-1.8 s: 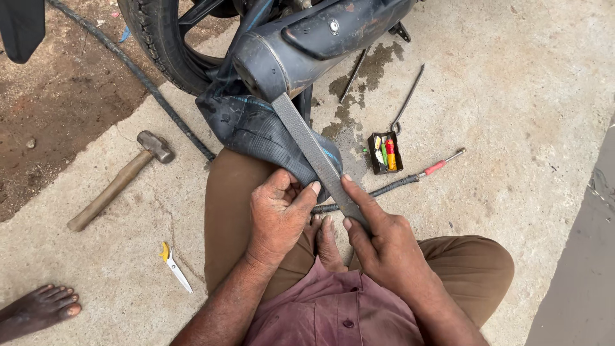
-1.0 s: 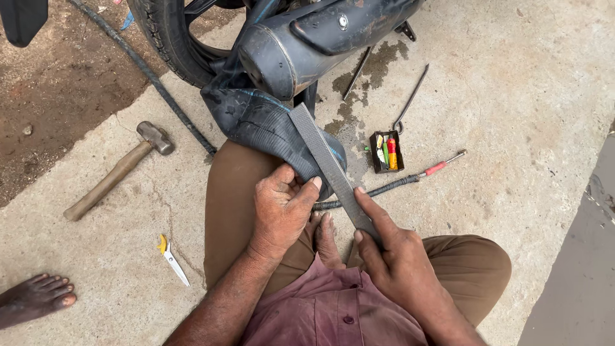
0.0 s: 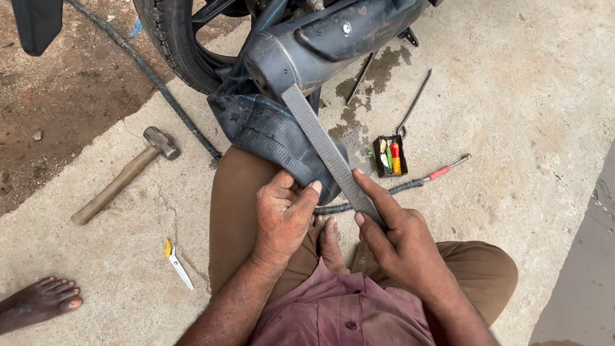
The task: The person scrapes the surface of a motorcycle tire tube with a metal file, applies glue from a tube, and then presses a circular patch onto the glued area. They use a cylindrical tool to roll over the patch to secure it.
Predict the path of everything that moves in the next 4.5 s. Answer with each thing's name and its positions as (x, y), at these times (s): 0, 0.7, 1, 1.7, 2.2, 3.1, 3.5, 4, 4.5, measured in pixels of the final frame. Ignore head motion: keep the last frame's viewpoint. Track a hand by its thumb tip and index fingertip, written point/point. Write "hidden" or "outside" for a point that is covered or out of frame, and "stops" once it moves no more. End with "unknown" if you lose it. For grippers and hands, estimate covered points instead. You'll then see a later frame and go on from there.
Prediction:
flat metal file: (334, 160) (344, 187) (352, 200) (343, 164) (360, 192) (360, 200) (362, 189) (362, 201) (342, 194)
right hand: (366, 230)/(366, 181) (369, 237)/(370, 191) (374, 246)/(372, 195) (378, 232)/(377, 180) (384, 249)/(381, 197) (380, 253)/(376, 200) (386, 245)/(382, 196) (383, 249)/(381, 199) (369, 249)/(367, 198)

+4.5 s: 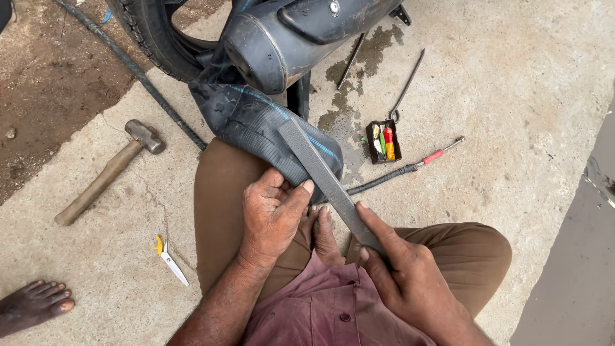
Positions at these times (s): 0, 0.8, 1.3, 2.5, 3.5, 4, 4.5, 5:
flat metal file: (333, 192) (346, 206) (337, 191) (346, 204) (327, 165) (349, 81) (345, 99) (362, 85)
black inner tube with blue stripe: (264, 130) (265, 129) (261, 128) (262, 131) (260, 131) (263, 148) (265, 150) (267, 151)
left hand: (309, 186)/(307, 182) (311, 183)/(305, 184) (308, 182)/(305, 181) (308, 190)/(303, 182) (310, 193)/(302, 193) (298, 213)/(299, 197) (282, 197)/(284, 180) (280, 198)/(286, 188)
right hand: (362, 249)/(359, 197) (368, 255)/(367, 204) (362, 245)/(359, 191) (369, 249)/(365, 195) (360, 233)/(359, 183) (350, 164)/(355, 144) (331, 168)/(340, 147) (344, 170)/(352, 149)

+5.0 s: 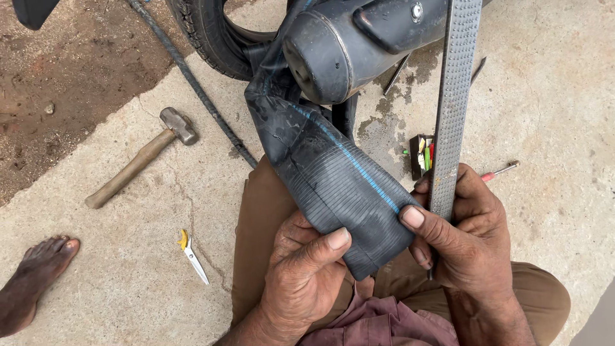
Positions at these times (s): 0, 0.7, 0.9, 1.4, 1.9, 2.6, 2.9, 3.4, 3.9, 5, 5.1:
flat metal file: (452, 111) (442, 118) (432, 119) (418, 117) (488, 115) (386, 189) (413, 233) (401, 207) (384, 180) (404, 239) (387, 207)
black inner tube with blue stripe: (325, 173) (320, 171) (317, 172) (314, 165) (321, 164) (326, 152) (325, 147) (327, 147) (324, 148) stops
left hand: (337, 234)/(345, 221) (335, 237)/(342, 225) (331, 235)/(338, 223) (325, 227)/(335, 212) (359, 231)/(347, 208) (367, 215)/(355, 213) (365, 216)/(353, 210) (368, 217)/(361, 208) (367, 214)/(359, 212) (371, 212)/(355, 213) (374, 212)/(357, 213)
right hand: (414, 208)/(423, 181) (402, 205)/(413, 185) (394, 201)/(406, 181) (386, 198)/(399, 176) (462, 220)/(456, 197) (428, 290)/(432, 233) (445, 310)/(443, 250) (433, 290)/(434, 229) (427, 278)/(427, 217) (441, 322)/(440, 259) (423, 290)/(428, 232)

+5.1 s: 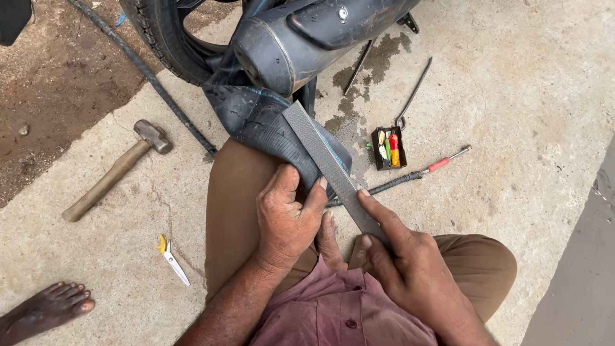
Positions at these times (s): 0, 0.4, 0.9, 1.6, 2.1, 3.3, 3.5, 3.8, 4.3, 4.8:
flat metal file: (335, 177) (342, 183) (335, 164) (363, 196) (351, 179) (358, 207) (339, 159) (346, 189) (334, 158) (336, 154)
left hand: (323, 181)/(309, 183) (323, 182)/(311, 184) (319, 178)/(306, 182) (316, 182)/(311, 178) (320, 185)/(314, 178) (326, 185)/(320, 183) (328, 185)/(323, 182) (327, 189)/(324, 185) (321, 188)/(314, 189) (321, 190)/(314, 186)
right hand: (372, 244)/(371, 194) (376, 250)/(373, 196) (373, 236)/(370, 189) (389, 254)/(383, 199) (380, 241)/(378, 193) (388, 264)/(386, 209) (367, 229)/(367, 182) (371, 248)/(374, 199) (365, 229)/(366, 182) (365, 221)/(366, 173)

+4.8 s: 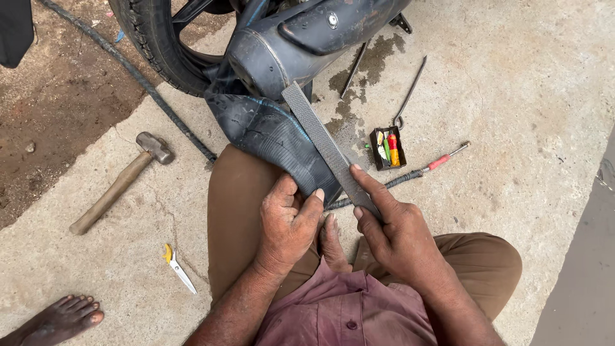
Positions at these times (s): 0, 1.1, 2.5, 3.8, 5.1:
flat metal file: (332, 158) (349, 211) (340, 177) (341, 173) (324, 182)
left hand: (320, 193)/(312, 189) (322, 188)/(313, 190) (315, 195)/(307, 195) (318, 196)/(314, 193) (313, 207)/(311, 191)
right hand: (364, 223)/(363, 175) (380, 267)/(375, 213) (371, 236)/(365, 187) (368, 231)/(365, 184) (361, 243)/(360, 201)

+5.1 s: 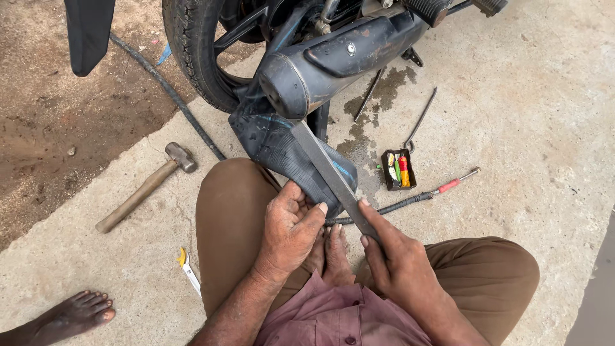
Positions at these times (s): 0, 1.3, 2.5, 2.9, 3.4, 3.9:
flat metal file: (332, 179) (414, 161) (354, 207) stops
black inner tube with blue stripe: (287, 154) (283, 138) (246, 143) (252, 149) stops
red and yellow glue tube: (404, 169) (404, 169) (404, 169) (404, 169) (390, 170) (379, 176)
small black repair kit box: (398, 169) (398, 169) (398, 169) (398, 163) (386, 169) (371, 176)
left hand: (321, 207)/(320, 192) (282, 203)/(288, 166) (193, 132)/(217, 143) (203, 142)/(218, 141) (204, 148)/(216, 148) (203, 146)/(212, 151)
right hand: (365, 243)/(365, 202) (427, 218)/(433, 188) (363, 221)/(368, 222) (387, 191)/(393, 184) (379, 191)/(380, 189) (386, 175)/(383, 162)

